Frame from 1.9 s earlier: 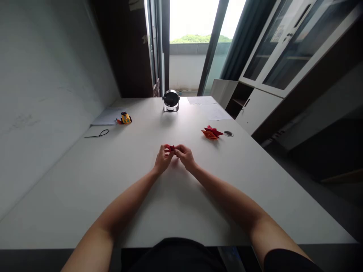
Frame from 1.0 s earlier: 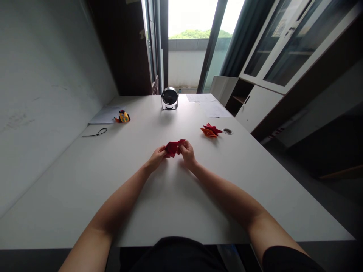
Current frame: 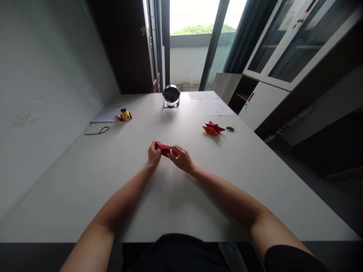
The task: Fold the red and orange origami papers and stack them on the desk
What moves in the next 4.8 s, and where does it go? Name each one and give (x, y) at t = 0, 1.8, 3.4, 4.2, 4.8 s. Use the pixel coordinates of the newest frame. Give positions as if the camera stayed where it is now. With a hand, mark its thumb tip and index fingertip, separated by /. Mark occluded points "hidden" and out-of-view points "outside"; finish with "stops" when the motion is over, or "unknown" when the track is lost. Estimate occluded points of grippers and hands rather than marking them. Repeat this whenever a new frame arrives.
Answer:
red origami paper: (163, 149) (165, 147) (171, 149) (170, 150) (173, 154)
left hand: (162, 146)/(161, 146) (161, 145)/(162, 146) (167, 144)/(170, 142) (166, 144)/(170, 146) (170, 147)/(174, 145)
right hand: (169, 154)/(168, 150) (170, 155)/(166, 155) (175, 150)/(175, 152) stops

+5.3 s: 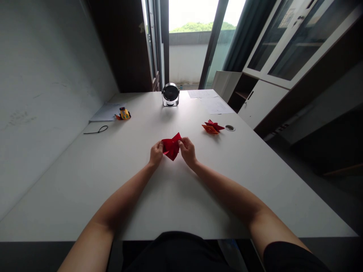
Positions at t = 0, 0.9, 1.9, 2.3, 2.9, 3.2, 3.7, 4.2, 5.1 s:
red origami paper: (171, 147) (171, 143) (177, 145) (181, 146) (179, 150) (180, 150) (181, 145) (177, 151) (145, 137)
left hand: (163, 141)/(167, 143) (160, 140)/(158, 141) (173, 151)/(176, 151) (165, 148)/(169, 149) (177, 156)/(180, 152) (176, 157)/(178, 146) (173, 154)/(177, 144) (175, 154)/(172, 150) (154, 142)/(149, 134)
right hand: (179, 141)/(180, 144) (183, 139)/(184, 141) (185, 137)/(186, 140) (190, 134)/(191, 137) (183, 140)/(183, 140) (179, 141)/(180, 143) (192, 134)/(192, 136) (184, 140)/(185, 137) (217, 133)/(216, 130)

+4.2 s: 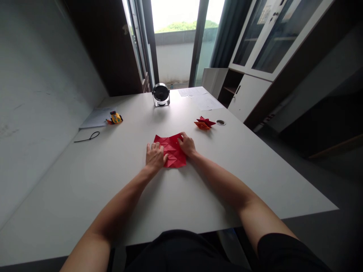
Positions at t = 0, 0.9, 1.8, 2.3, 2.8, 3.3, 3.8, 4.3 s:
red origami paper: (171, 150) (138, 140) (135, 140) stops
orange origami paper: (202, 125) (200, 126) (164, 145) (162, 146) (160, 143) (169, 148) (167, 143) (163, 145)
left hand: (170, 154)/(167, 150) (148, 143)/(143, 135) (160, 146)/(161, 144) (158, 144)/(157, 146) unknown
right hand: (178, 139)/(178, 136) (208, 129)/(207, 126) (172, 143)/(171, 145) (170, 145)/(169, 146) (174, 139)/(173, 139) (173, 137)/(172, 139) (176, 135)/(177, 134) (170, 140)/(169, 141)

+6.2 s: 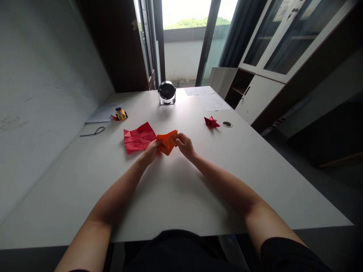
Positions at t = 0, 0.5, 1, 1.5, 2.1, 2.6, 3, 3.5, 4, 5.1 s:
orange origami paper: (167, 142) (167, 137) (165, 137) (167, 136) (168, 138) (171, 137) (170, 137) (170, 136) (170, 134) (154, 141)
right hand: (176, 140)/(176, 141) (177, 137)/(178, 139) (174, 140)/(174, 140) (174, 142)/(172, 143) (172, 143)/(171, 144) (174, 141)/(175, 142) (175, 141)/(177, 142) (175, 141)/(176, 142) (179, 138)/(179, 138) (164, 128)/(169, 131)

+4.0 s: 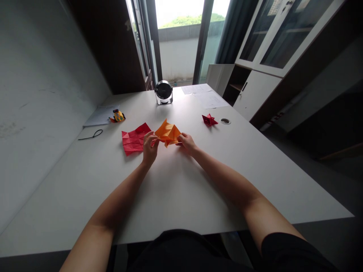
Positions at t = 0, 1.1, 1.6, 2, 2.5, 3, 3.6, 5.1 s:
orange origami paper: (167, 134) (152, 141) (140, 137) (135, 137) (137, 138) (128, 139) stops
red origami paper: (209, 120) (209, 120) (209, 120) (209, 120) (209, 120) (209, 120) (203, 120) (169, 142)
left hand: (159, 140)/(159, 139) (128, 141)/(129, 143) (135, 139)/(129, 137) (125, 136)/(124, 138) (149, 141)/(145, 136) (140, 144)/(137, 138) (164, 136)/(167, 130) (165, 143)/(166, 143)
right hand: (177, 137)/(178, 137) (162, 128)/(166, 131) (140, 121)/(140, 122) (144, 122)/(144, 123) (144, 127)/(147, 129) (198, 121)/(198, 120) (208, 123)/(208, 120) (173, 141)/(172, 143)

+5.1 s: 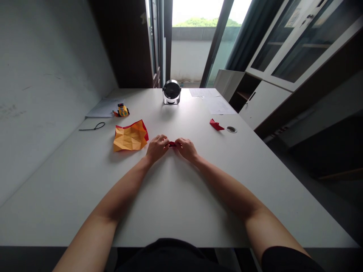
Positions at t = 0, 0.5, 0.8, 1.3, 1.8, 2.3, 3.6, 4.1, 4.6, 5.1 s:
red origami paper: (172, 144) (170, 144) (167, 142) (173, 146) (178, 146) (180, 144) (172, 139) (171, 144) (174, 142) (171, 143)
left hand: (168, 145)/(169, 145) (166, 142)/(166, 143) (159, 136)/(160, 138) (171, 141)/(169, 144) (176, 144)/(176, 148) (177, 144)/(182, 144) (167, 138)/(166, 137) (161, 135)/(159, 135) unknown
right hand: (176, 143)/(175, 145) (176, 143)/(175, 145) (179, 142)/(176, 143) (182, 138)/(179, 140) (184, 136)/(183, 136) (185, 136)/(185, 135) (180, 138)/(180, 141) (183, 135)/(182, 138) (185, 135)/(188, 136) (178, 140)/(180, 138)

